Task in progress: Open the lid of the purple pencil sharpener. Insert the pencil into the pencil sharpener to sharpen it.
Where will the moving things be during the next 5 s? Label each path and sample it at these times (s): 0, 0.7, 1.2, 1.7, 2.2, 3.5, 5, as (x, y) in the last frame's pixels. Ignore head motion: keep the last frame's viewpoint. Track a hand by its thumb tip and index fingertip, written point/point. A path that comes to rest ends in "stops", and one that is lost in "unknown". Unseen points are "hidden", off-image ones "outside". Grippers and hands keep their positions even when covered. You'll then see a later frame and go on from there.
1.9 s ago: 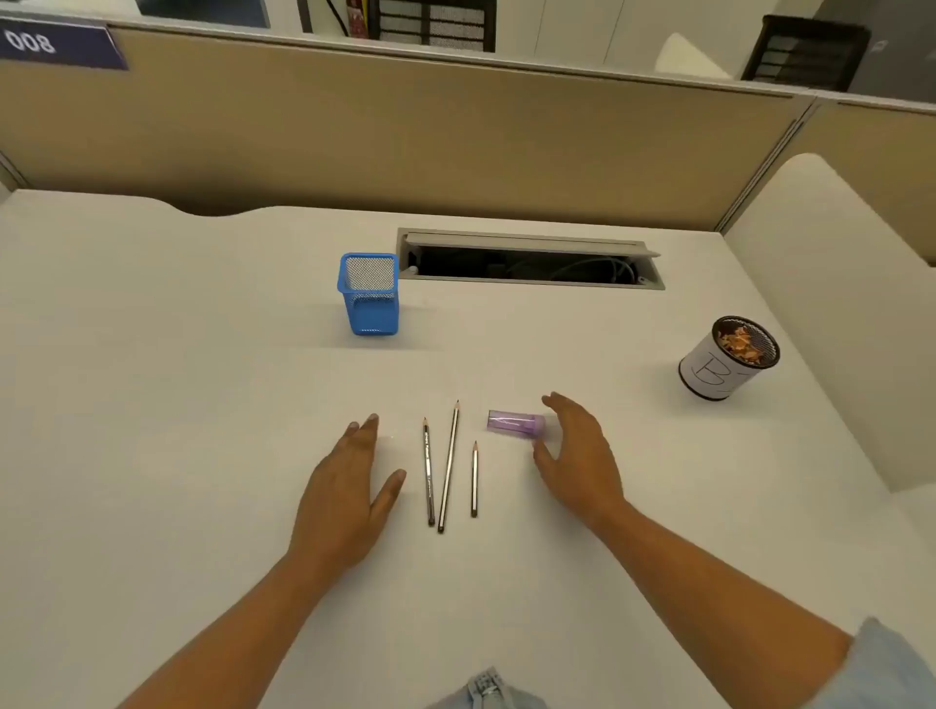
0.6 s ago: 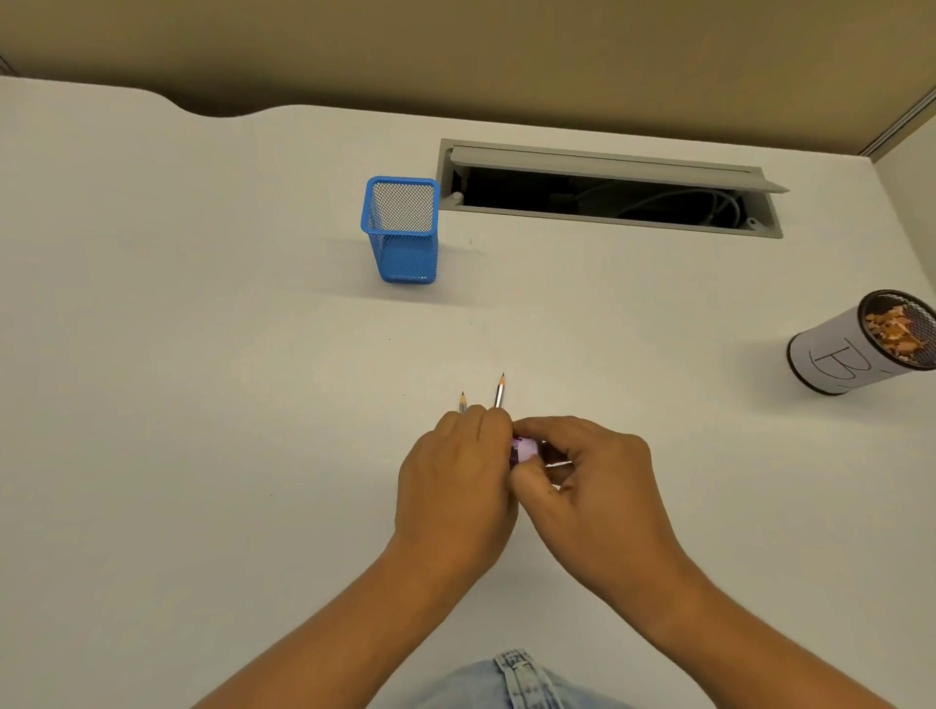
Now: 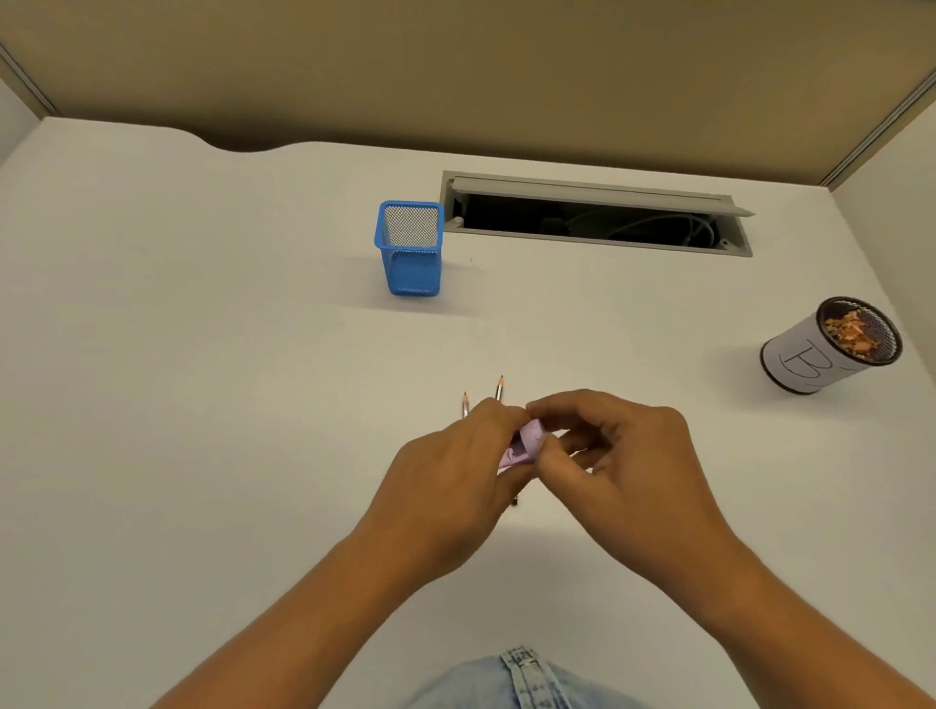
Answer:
purple pencil sharpener: (521, 444) (500, 476) (492, 464) (454, 436) (450, 456) (480, 548) (490, 551)
short striped pencil: (516, 494) (516, 494) (516, 494) (516, 494) (585, 419) (556, 575) (553, 566)
left hand: (543, 450)/(538, 429) (541, 497)/(532, 447) (515, 475)/(514, 445) (467, 439)/(474, 416) (468, 461)/(473, 435) (525, 588)/(515, 553) (531, 591)/(525, 552)
right hand: (532, 431)/(520, 418) (529, 451)/(521, 451) (528, 440)/(516, 445) (508, 459)/(532, 451) (596, 429)/(580, 422) (566, 561)/(565, 545) (556, 580)/(576, 586)

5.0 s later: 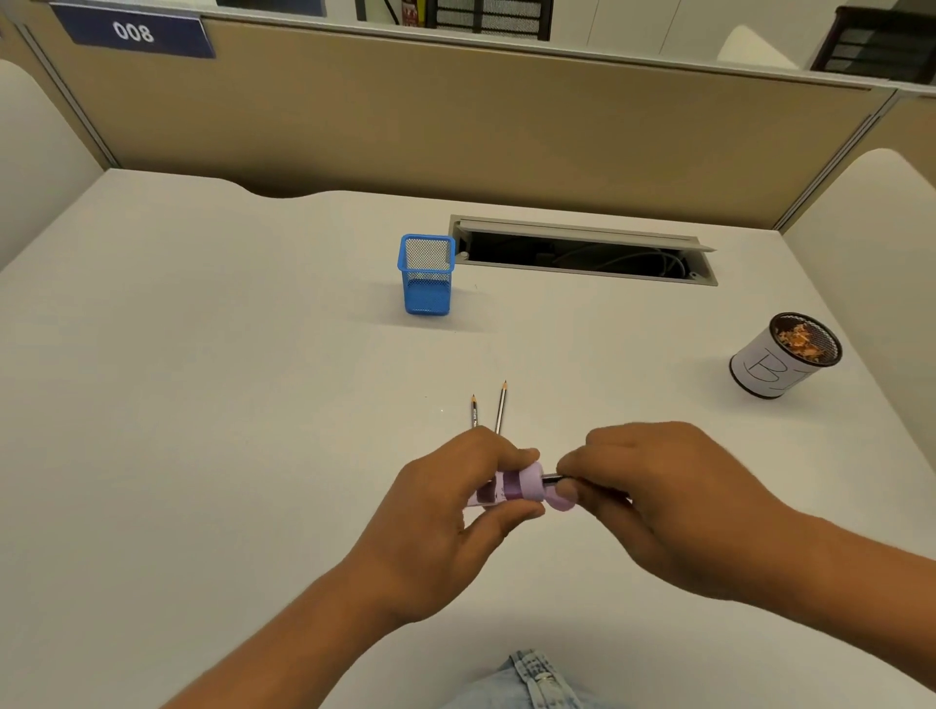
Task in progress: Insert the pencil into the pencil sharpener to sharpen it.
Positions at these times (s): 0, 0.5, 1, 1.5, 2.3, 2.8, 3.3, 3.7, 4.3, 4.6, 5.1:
purple pencil sharpener: (506, 485) (511, 469) (525, 464) (475, 401) (461, 404) (458, 406) (438, 433) (455, 436) (456, 445) (469, 447) (479, 451)
short striped pencil: (557, 478) (557, 462) (547, 463) (554, 419) (548, 423) (549, 427) (551, 432) stops
long striped pencil: (500, 414) (500, 414) (500, 414) (500, 414) (500, 414) (500, 414) (500, 431) (520, 389) (570, 410) (592, 413) (580, 415)
left hand: (541, 492)/(535, 471) (542, 476)/(535, 447) (524, 462)/(531, 442) (482, 409)/(479, 383) (487, 410)/(476, 382) (482, 410)/(469, 383) (463, 435)/(447, 405) (450, 422)/(455, 404) (497, 455)/(494, 409) (514, 457)/(514, 417) (524, 467)/(523, 436)
right hand: (560, 487)/(575, 504) (570, 471)/(581, 474) (545, 461)/(570, 492) (550, 407)/(550, 448) (545, 428)/(550, 421) (514, 420)/(526, 420) (508, 439)/(521, 437) (533, 400)/(537, 413) (650, 427)/(612, 413) (659, 420)/(619, 407) (624, 416)/(626, 404)

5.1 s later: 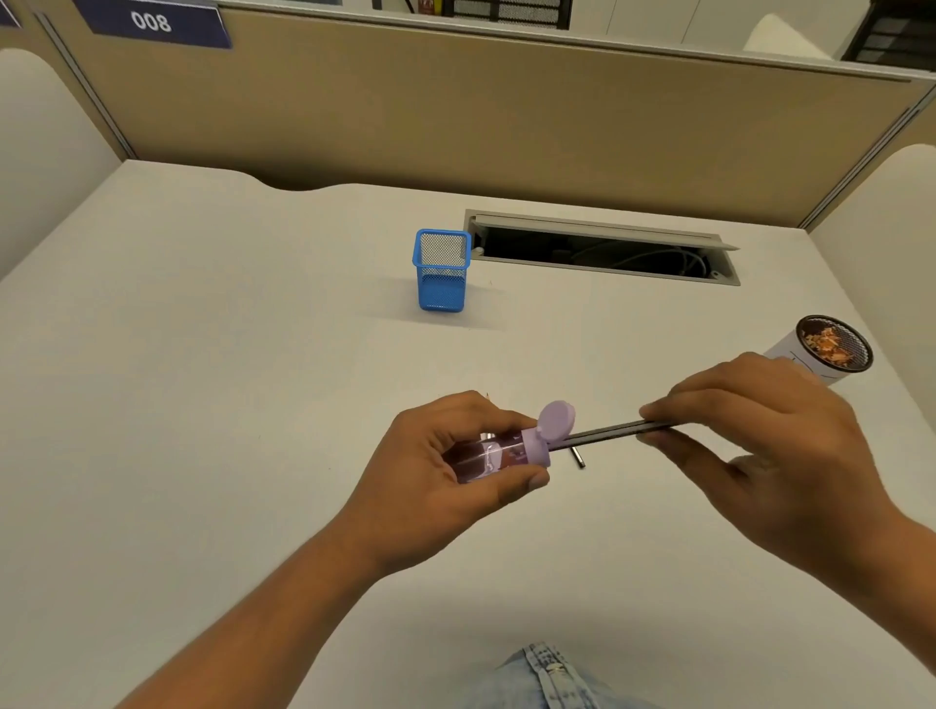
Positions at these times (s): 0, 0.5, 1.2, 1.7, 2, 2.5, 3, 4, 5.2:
purple pencil sharpener: (497, 455) (493, 453) (498, 468) (497, 473) (504, 448) (496, 465) (499, 484) (499, 461) (459, 457)
long striped pencil: (622, 430) (610, 456) (596, 429) (599, 439) (604, 399) (602, 428) (601, 467) (587, 420) (572, 427)
left hand: (545, 472)/(543, 440) (530, 473)/(528, 438) (533, 477)/(536, 459) (534, 484)/(538, 454) (542, 462)/(543, 434) (530, 487)/(540, 457) (530, 500)/(540, 461) (541, 474)/(536, 456) (497, 470)/(500, 451)
right hand: (649, 422)/(651, 409) (607, 464)/(639, 474) (602, 457)/(641, 459) (611, 472)/(635, 462) (617, 431)/(643, 435) (614, 452)/(640, 444) (604, 486)/(657, 481) (602, 451)/(642, 460) (601, 449)/(619, 469)

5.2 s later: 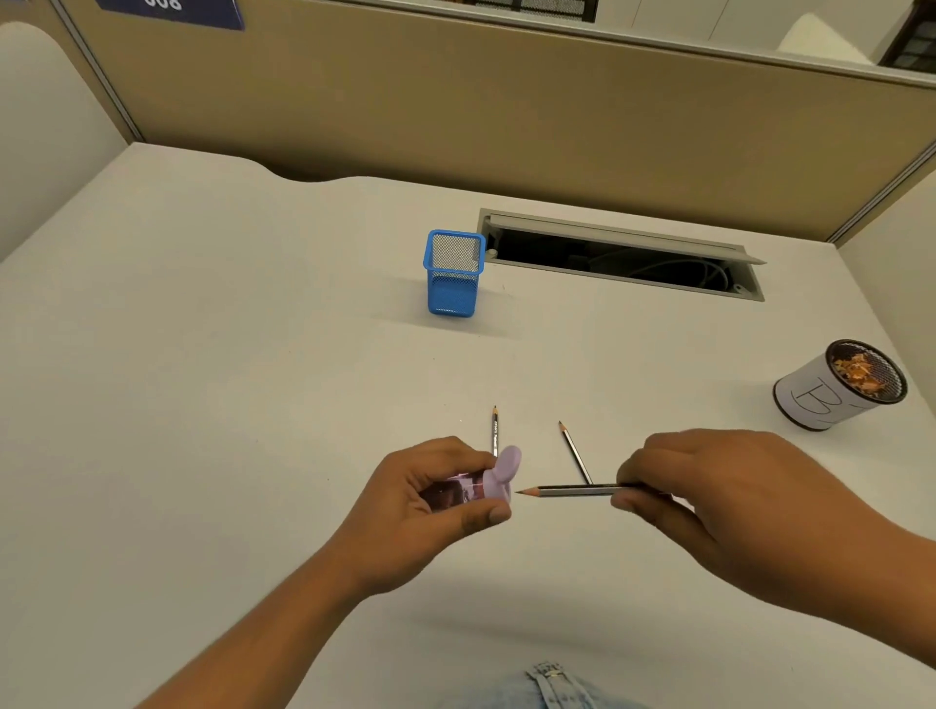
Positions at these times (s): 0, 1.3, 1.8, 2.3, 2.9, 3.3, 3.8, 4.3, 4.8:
purple pencil sharpener: (467, 488) (455, 476) (434, 472) (461, 508) (504, 547) (513, 552) (505, 541) (513, 560) (511, 554)
long striped pencil: (603, 490) (556, 469) stops
medium striped pencil: (496, 437) (496, 437) (496, 437) (568, 488) (644, 642) (644, 639) (650, 674) (626, 684) (610, 667)
left hand: (507, 505)/(511, 484) (477, 485)/(476, 465) (462, 472)/(458, 448) (501, 510)/(491, 489) (557, 573)/(551, 528) (582, 592)/(567, 553) (566, 567)/(548, 538) (575, 588)/(556, 543) (572, 577)/(556, 545)
right hand: (624, 495)/(640, 512) (546, 446)/(557, 445) (489, 457)/(506, 440) (595, 468)/(567, 469) (663, 553)/(626, 532) (644, 540)/(660, 528) (633, 554)/(652, 541) (608, 562)/(675, 587) (598, 544)/(670, 571)

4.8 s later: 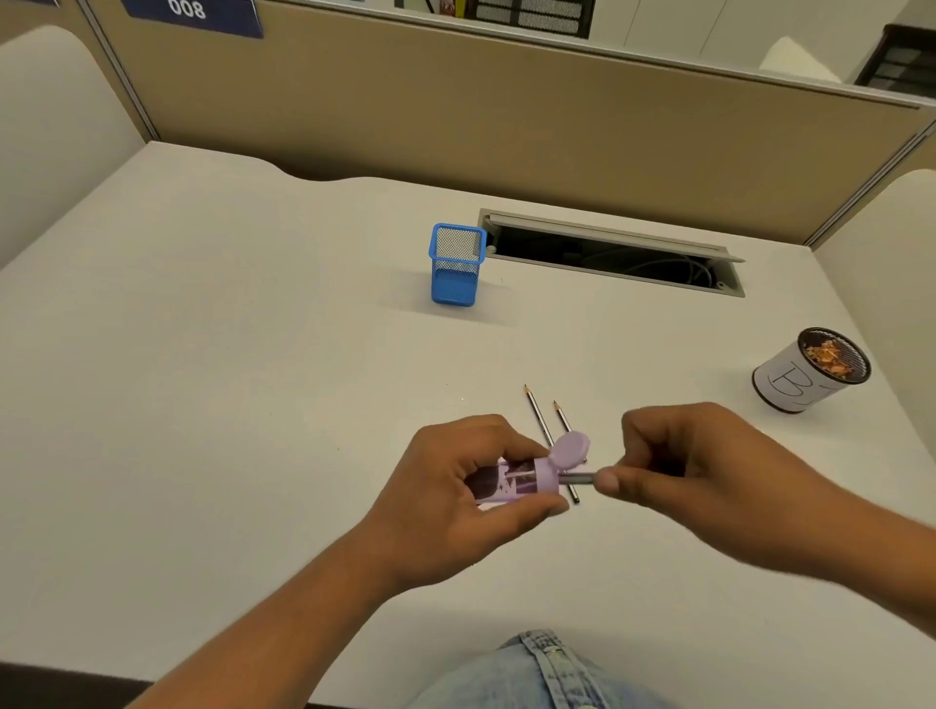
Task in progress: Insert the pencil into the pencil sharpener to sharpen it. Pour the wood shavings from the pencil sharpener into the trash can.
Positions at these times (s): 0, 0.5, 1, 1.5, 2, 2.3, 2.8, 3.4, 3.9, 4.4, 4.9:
purple pencil sharpener: (513, 478) (507, 483) (509, 476) (492, 482) (508, 495) (502, 499) (497, 474) (463, 417) (471, 426) (474, 432) (510, 430)
medium striped pencil: (594, 478) (596, 476) (603, 467) (591, 487) (576, 500) (574, 493) (570, 481) (571, 404) (537, 456) (530, 453) (521, 396)
left hand: (566, 495)/(552, 470) (560, 501)/(543, 481) (560, 496)/(545, 477) (544, 504)/(528, 476) (554, 515)/(546, 481) (549, 522)/(551, 482) (537, 495)/(541, 463) (498, 422)/(495, 396) (488, 426)/(490, 415) (488, 438)/(490, 423) (523, 432)/(532, 427)
right hand: (588, 466)/(648, 486) (590, 486)/(642, 497) (610, 472)/(656, 471) (576, 493)/(608, 486) (572, 494)/(644, 505) (562, 497)/(614, 548) (571, 462)/(618, 519) (572, 402)/(561, 417) (527, 437)/(528, 438) (515, 432)/(525, 432) (519, 387)/(496, 369)

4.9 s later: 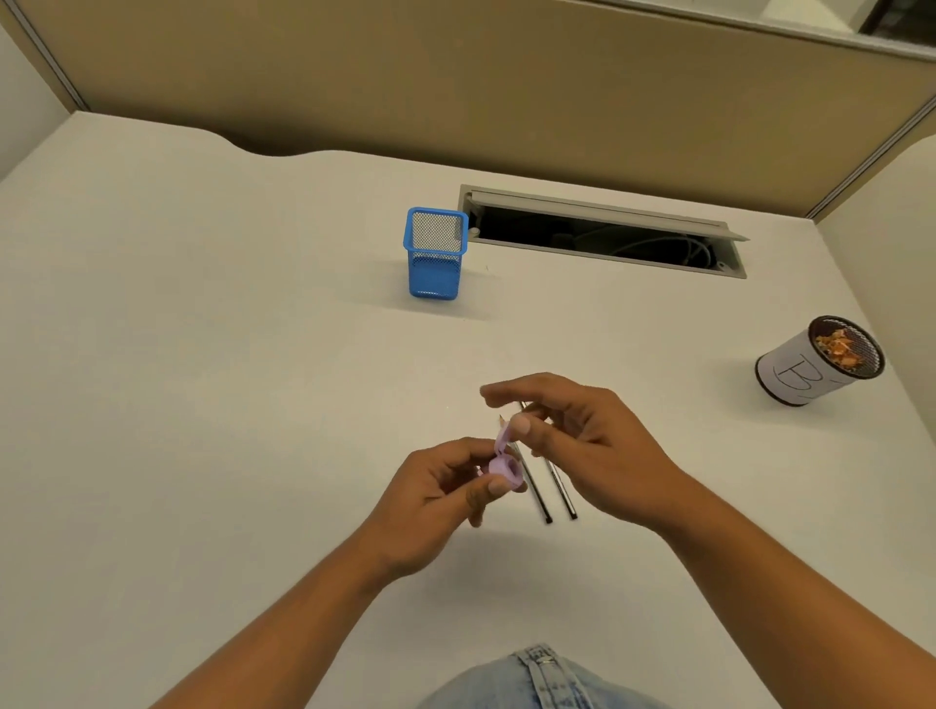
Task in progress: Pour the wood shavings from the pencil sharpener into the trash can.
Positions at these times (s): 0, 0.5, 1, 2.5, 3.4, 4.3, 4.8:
purple pencil sharpener: (502, 468) (478, 473) (548, 485) hidden (861, 330) (859, 314) (849, 309)
left hand: (517, 469)/(527, 460) (489, 449)/(487, 467) (534, 418)/(583, 462) (833, 328)/(838, 337) (873, 344)/(868, 318) (867, 333)/(883, 315) (863, 330)/(869, 308)
right hand: (511, 416)/(484, 397) (499, 493)/(495, 450) (554, 476)/(557, 437) (884, 297)/(900, 325) (885, 303)/(877, 316) (875, 337)/(871, 324) (879, 334)/(870, 329)

